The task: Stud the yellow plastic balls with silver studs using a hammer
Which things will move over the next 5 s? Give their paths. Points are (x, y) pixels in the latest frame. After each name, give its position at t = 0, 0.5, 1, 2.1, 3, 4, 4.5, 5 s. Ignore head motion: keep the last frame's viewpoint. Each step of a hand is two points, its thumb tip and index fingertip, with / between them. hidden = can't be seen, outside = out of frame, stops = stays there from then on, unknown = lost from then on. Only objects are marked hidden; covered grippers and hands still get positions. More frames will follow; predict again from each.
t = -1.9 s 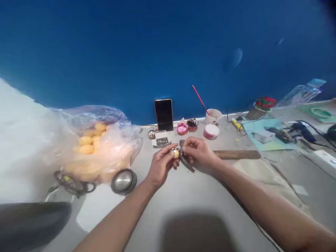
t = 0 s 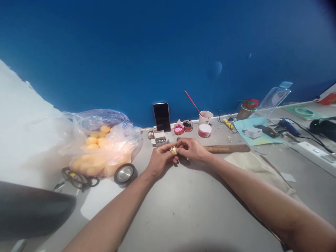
claw hammer with wooden handle: (212, 149) (212, 149) (212, 149) (211, 150) (211, 153) (211, 152) (212, 153) (224, 148)
left hand: (179, 151)/(178, 144) (179, 151)/(178, 145) (180, 152)/(179, 145) (174, 154)/(175, 143) (175, 155)/(174, 149) (177, 156)/(176, 150) (178, 157)/(177, 151) (173, 150)/(172, 143)
right hand: (178, 150)/(179, 151) (177, 151)/(179, 151) (178, 152)/(179, 151) (191, 154)/(189, 149) (189, 151)/(191, 149) (190, 152)/(192, 148) (191, 150)/(192, 147) (197, 147)/(197, 148)

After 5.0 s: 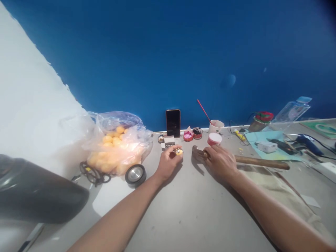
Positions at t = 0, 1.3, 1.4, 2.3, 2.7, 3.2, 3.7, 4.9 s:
claw hammer with wooden handle: (236, 159) (231, 162) (232, 164) stops
left hand: (183, 155)/(182, 148) (181, 148)/(183, 149) (180, 147)/(182, 149) (183, 150)/(184, 151) (187, 158)/(181, 159) (179, 145)/(181, 157) (181, 149)/(179, 150) (185, 157)/(181, 147)
right hand: (207, 155)/(206, 156) (201, 159)/(200, 156) (201, 159)/(200, 156) (202, 159)/(200, 156) (201, 160)/(200, 156) (202, 160)/(200, 155) (202, 159)/(200, 157) (201, 155)/(201, 156)

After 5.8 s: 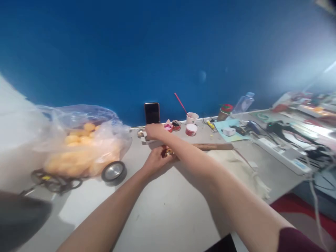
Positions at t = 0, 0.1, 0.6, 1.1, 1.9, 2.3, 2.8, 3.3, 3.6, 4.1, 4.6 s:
yellow ball with silver studs: (165, 151) (166, 152) (168, 152) (169, 152) (164, 148) (161, 147) (160, 143) (159, 144) (161, 146) stops
small silver stud: hidden hidden hidden hidden (160, 142) (168, 141) (168, 136) (165, 141) stops

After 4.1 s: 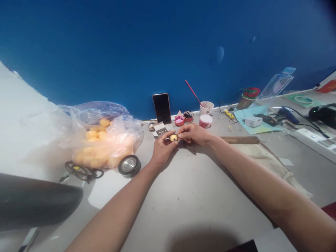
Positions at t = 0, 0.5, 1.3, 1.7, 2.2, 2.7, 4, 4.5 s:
left hand: (180, 142)/(176, 133) (180, 142)/(176, 134) (180, 143)/(176, 133) (180, 143)/(176, 133) (180, 144)/(177, 134) (181, 144)/(177, 135) (176, 137)/(174, 133) (172, 134)/(171, 130)
right hand: (177, 137)/(177, 137) (176, 138)/(177, 137) (177, 139)/(177, 138) (177, 138)/(177, 138) (177, 139)/(178, 139) (178, 140)/(179, 139) (174, 141)/(177, 139) (173, 139)/(170, 134)

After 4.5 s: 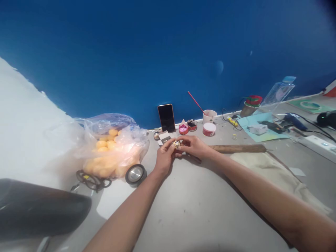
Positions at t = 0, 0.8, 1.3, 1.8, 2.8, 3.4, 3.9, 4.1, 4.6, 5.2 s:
left hand: (177, 143)/(176, 139) (180, 146)/(176, 141) (176, 143)/(177, 141) (182, 148)/(179, 141) (183, 149)/(178, 144) (178, 144)/(178, 140) (183, 147)/(179, 142) (183, 146)/(180, 142) (181, 147)/(178, 142) (180, 150)/(175, 140)
right hand: (178, 148)/(175, 142) (179, 151)/(176, 144) (177, 149)/(175, 144) (178, 150)/(174, 145) (180, 151)/(172, 147) (179, 148)/(174, 141) (180, 149)/(173, 141) (180, 149)/(173, 144) (193, 146)/(189, 143) (198, 149)/(199, 148)

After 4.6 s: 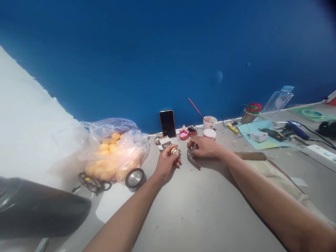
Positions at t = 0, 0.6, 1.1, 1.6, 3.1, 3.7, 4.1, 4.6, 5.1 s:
claw hammer with wooden handle: (225, 155) (226, 156) (219, 154) (216, 150) (222, 155) (220, 156) (224, 156) (219, 154) (220, 156)
left hand: (181, 153)/(178, 147) (180, 155)/(176, 145) (182, 156)/(179, 149) (183, 157)/(180, 150) (185, 159)/(178, 152) (186, 157)/(180, 151) (187, 160)/(183, 153) (186, 160)/(179, 151) (186, 160)/(179, 151)
right hand: (193, 152)/(189, 149) (198, 155)/(199, 154) (186, 146)/(187, 146) (185, 146)/(184, 141) (186, 148)/(185, 143) (186, 148)/(184, 144) (187, 149)/(185, 147) (186, 147)/(182, 142) (186, 149)/(182, 145)

